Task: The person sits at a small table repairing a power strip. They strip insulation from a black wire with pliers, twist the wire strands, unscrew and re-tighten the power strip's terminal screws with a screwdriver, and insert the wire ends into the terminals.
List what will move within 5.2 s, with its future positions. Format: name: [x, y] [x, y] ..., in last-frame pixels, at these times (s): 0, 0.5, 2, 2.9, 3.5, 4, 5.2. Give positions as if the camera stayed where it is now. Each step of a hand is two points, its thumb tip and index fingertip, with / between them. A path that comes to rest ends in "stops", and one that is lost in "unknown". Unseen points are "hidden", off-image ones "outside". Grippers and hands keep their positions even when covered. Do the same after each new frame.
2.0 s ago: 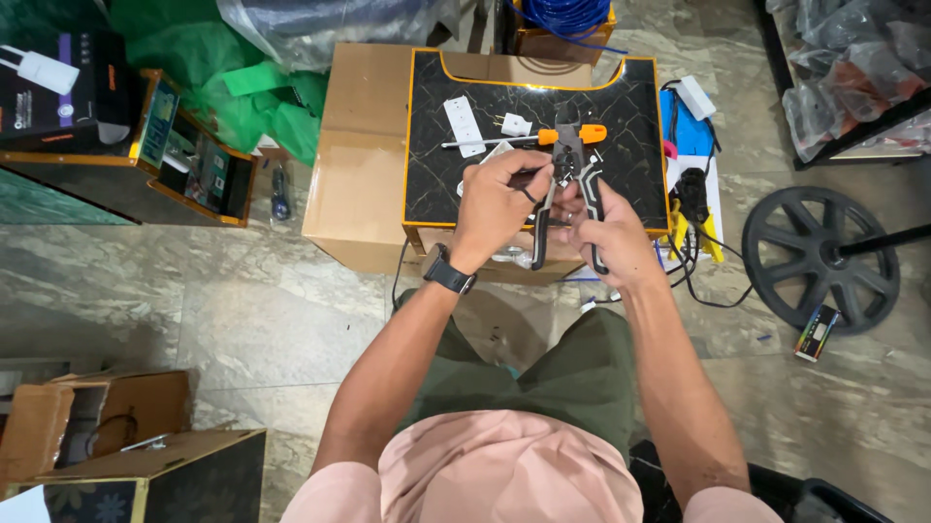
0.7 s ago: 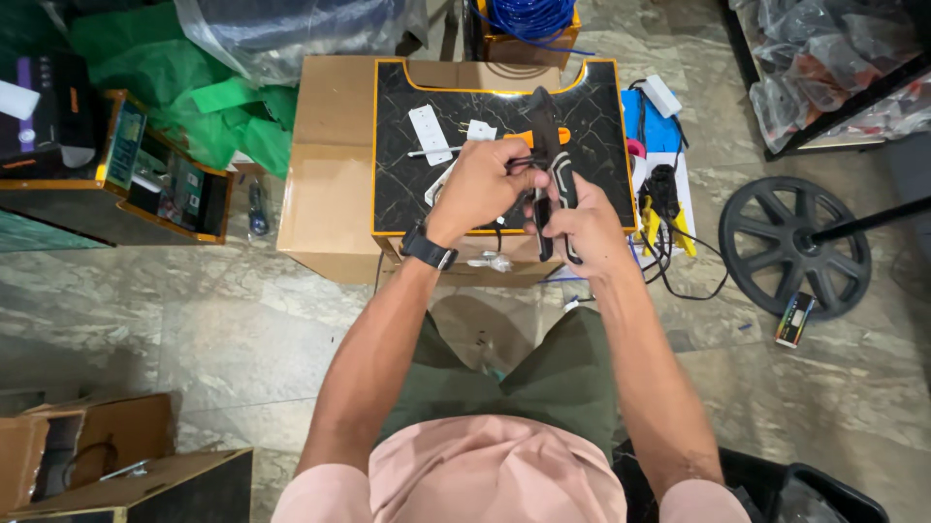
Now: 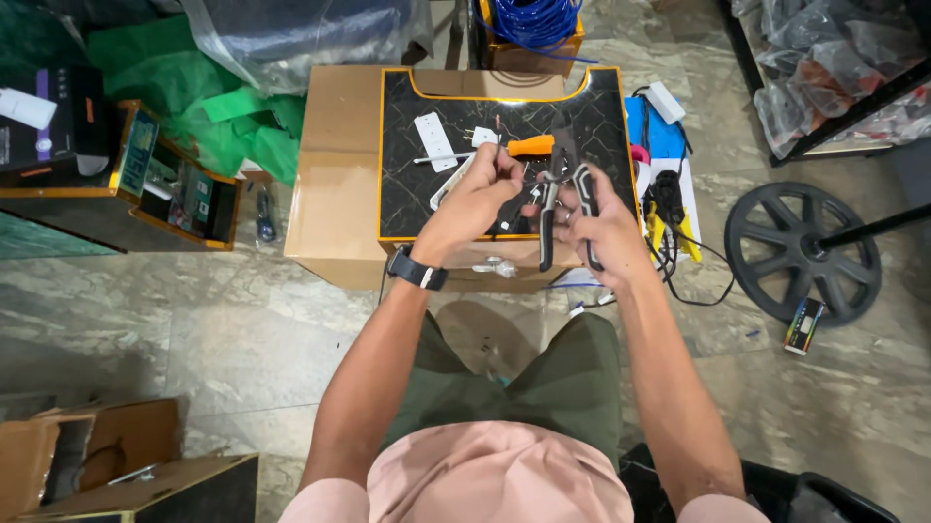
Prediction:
black and grey wire-stripping pliers: [566, 186] [559, 187] [561, 197] [618, 188] [596, 185] [596, 176] [593, 174]
short black wire: [495, 182] [508, 197] [522, 198] [530, 179] [494, 245] [499, 242] [519, 241]
left hand: [519, 185]/[511, 172] [525, 177]/[525, 163] [549, 207]/[530, 192] [568, 183]/[524, 188] [504, 188]/[511, 193] [508, 201]/[520, 205] [536, 222]/[541, 213]
right hand: [574, 238]/[566, 167] [567, 238]/[573, 158] [566, 244]/[561, 174] [614, 221]/[604, 172] [588, 205]/[597, 179] [562, 189]/[568, 186] [566, 190]/[563, 183]

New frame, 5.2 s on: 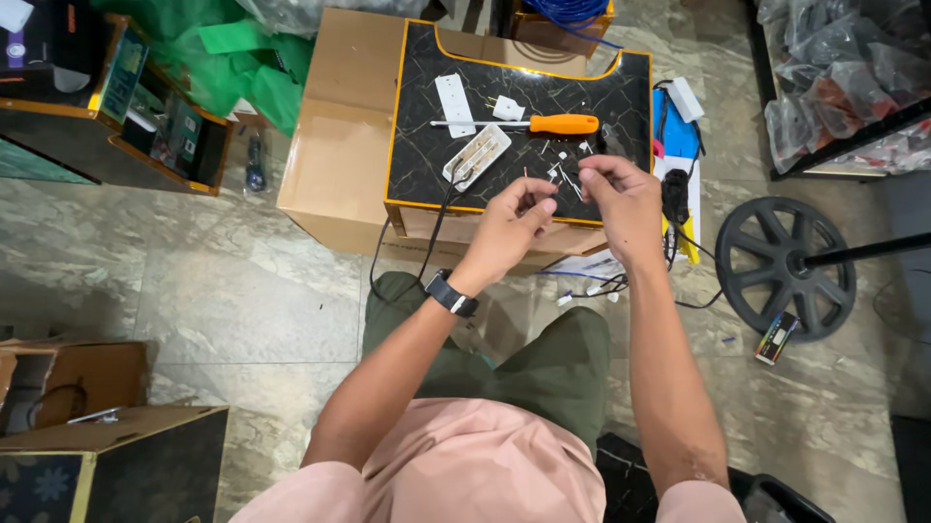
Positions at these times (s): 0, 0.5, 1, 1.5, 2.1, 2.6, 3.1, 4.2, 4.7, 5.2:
short black wire: [529, 221] [545, 217] [547, 217] [549, 222] [546, 217] [549, 214] [535, 201] stops
left hand: [551, 203]/[556, 195] [563, 202]/[562, 200] [564, 196]/[564, 195] stops
right hand: [585, 174]/[582, 166] [575, 186]/[570, 182] [577, 180]/[571, 178] [583, 178]/[576, 176] [572, 179]/[569, 183] [580, 183]/[576, 185] [591, 170]/[582, 169] [585, 183]/[582, 182] [588, 179]/[587, 169] [584, 187]/[590, 168]

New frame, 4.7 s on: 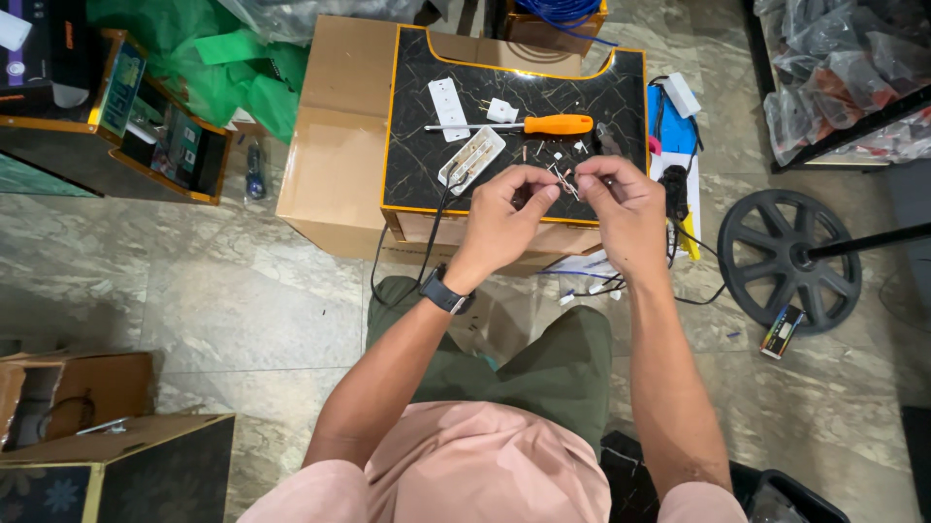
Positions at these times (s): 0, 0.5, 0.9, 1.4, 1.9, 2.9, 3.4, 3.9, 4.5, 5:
short black wire: [525, 198] [530, 202] [528, 199] [511, 217] [505, 230] [519, 200] [538, 216] [544, 218] [552, 227] [553, 239]
left hand: [554, 190]/[553, 180] [559, 195]/[560, 182] [561, 196]/[562, 187] [552, 188]/[560, 182] [546, 191]/[551, 191] [543, 186]/[542, 180] [541, 208]/[545, 202] [540, 211]/[546, 206] [558, 211]/[559, 195] [565, 217]/[568, 208]
right hand: [581, 179]/[579, 169] [577, 187]/[583, 168] [570, 192]/[570, 185] [568, 194]/[564, 175] [560, 194]/[561, 180] [560, 197]/[563, 184] [562, 199]/[562, 207] [562, 208]/[563, 211] [589, 197]/[584, 196] [578, 201]/[576, 200]

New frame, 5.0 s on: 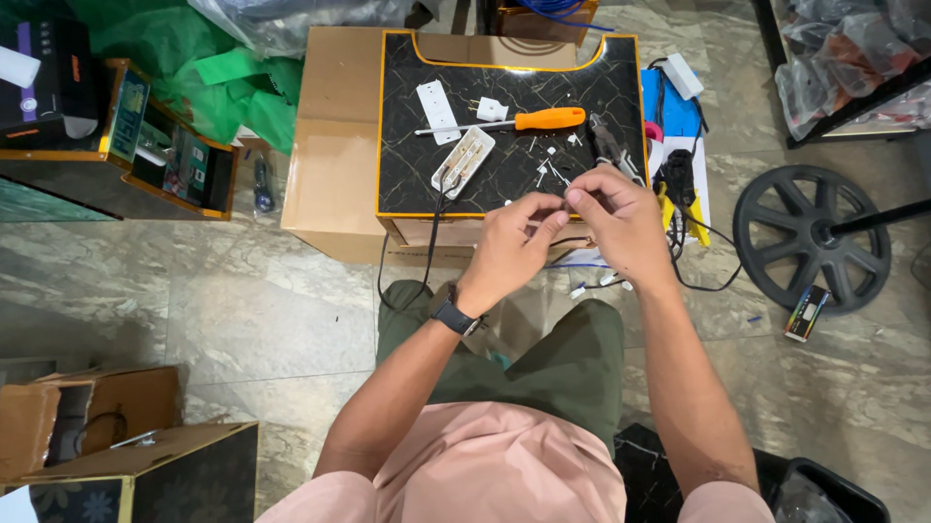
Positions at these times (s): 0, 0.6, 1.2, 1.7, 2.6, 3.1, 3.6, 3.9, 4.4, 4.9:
short black wire: [550, 237] [545, 240] [510, 214] [480, 204] [507, 214] [513, 217] [516, 217] [512, 234] [505, 244] [513, 218]
left hand: [560, 213]/[562, 204] [555, 209]/[559, 206] [530, 194]/[533, 188] [503, 190]/[501, 180] [530, 197]/[525, 185] [537, 200]/[534, 187] [537, 204]/[535, 190] [539, 204]/[545, 201] [538, 205]/[543, 212] [535, 200]/[534, 197]
right hand: [573, 196]/[571, 196] [571, 198]/[567, 197] [599, 170]/[601, 171] [593, 159]/[591, 153] [552, 186]/[549, 182] [553, 192]/[551, 188] [553, 194]/[550, 185] [558, 199]/[553, 194] [560, 218]/[552, 205] [559, 210]/[561, 202]

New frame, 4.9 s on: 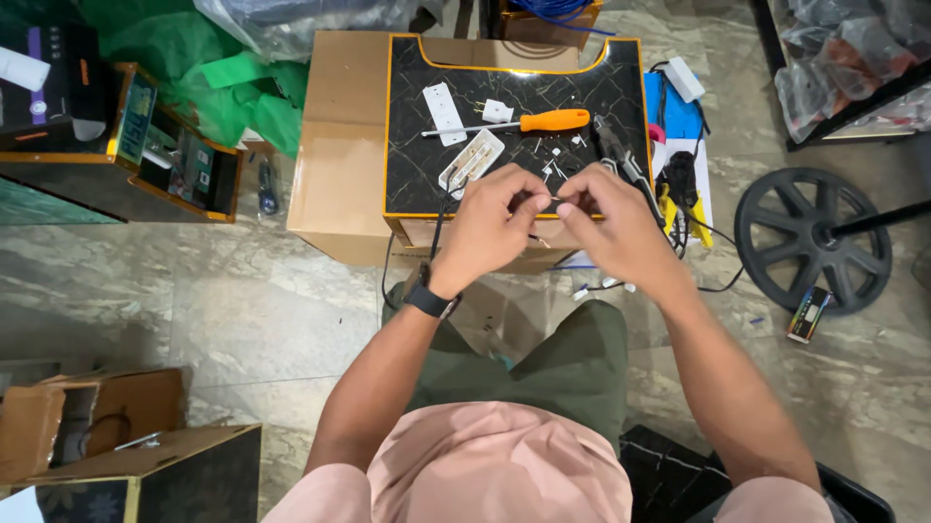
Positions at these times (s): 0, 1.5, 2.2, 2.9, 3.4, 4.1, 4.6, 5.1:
black and grey wire-stripping pliers: [618, 164] [616, 167] [602, 185] [575, 194] [581, 194] [579, 195] [575, 194] [566, 198]
short black wire: [521, 218] [506, 201] [503, 190] [491, 194] [486, 179] [483, 184] [487, 187] [491, 188]
left hand: [543, 200]/[542, 197] [515, 176]/[518, 168] [522, 171]/[527, 170] [516, 172]/[521, 171] [499, 161]/[512, 151] [512, 167]/[513, 160] [512, 169]/[512, 159] [517, 175]/[512, 163]
right hand: [566, 210]/[567, 202] [599, 197]/[631, 179] [583, 204]/[595, 182] [561, 216]/[576, 196] [557, 215]/[561, 199] [557, 216]/[564, 192] [557, 220]/[572, 201] [547, 222]/[565, 201]

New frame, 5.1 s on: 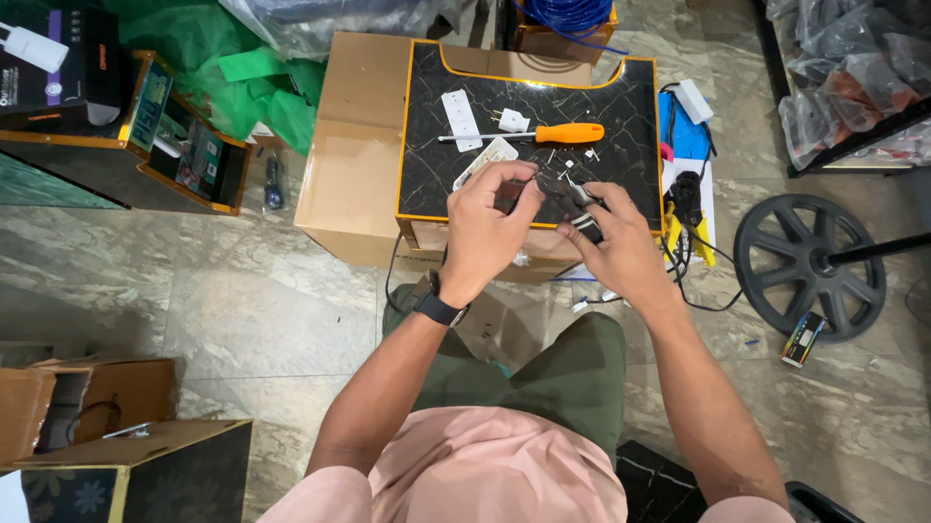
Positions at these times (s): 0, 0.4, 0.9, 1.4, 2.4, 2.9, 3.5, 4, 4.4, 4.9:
black and grey wire-stripping pliers: [580, 211] [583, 212] [608, 185] [621, 175] [626, 186] stops
short black wire: [508, 196] [507, 199] [457, 236] [453, 229] [464, 184] [445, 189] [413, 198] [407, 197] stops
left hand: [534, 185]/[530, 173] [532, 185]/[528, 172] [480, 165]/[480, 159] [461, 176]/[465, 166] [490, 184]/[483, 166] [464, 200]/[470, 166] [474, 167]/[470, 165] [460, 174]/[458, 174] [462, 175]/[461, 176] [465, 180]/[481, 176]
right hand: [559, 233]/[578, 213] [562, 232]/[580, 215] [578, 201]/[595, 197] [605, 193]/[627, 176] [501, 166]/[495, 158] [507, 166]/[504, 162] [500, 165]/[495, 152] [495, 195]/[489, 163] [495, 197]/[488, 171] [496, 200]/[488, 180]

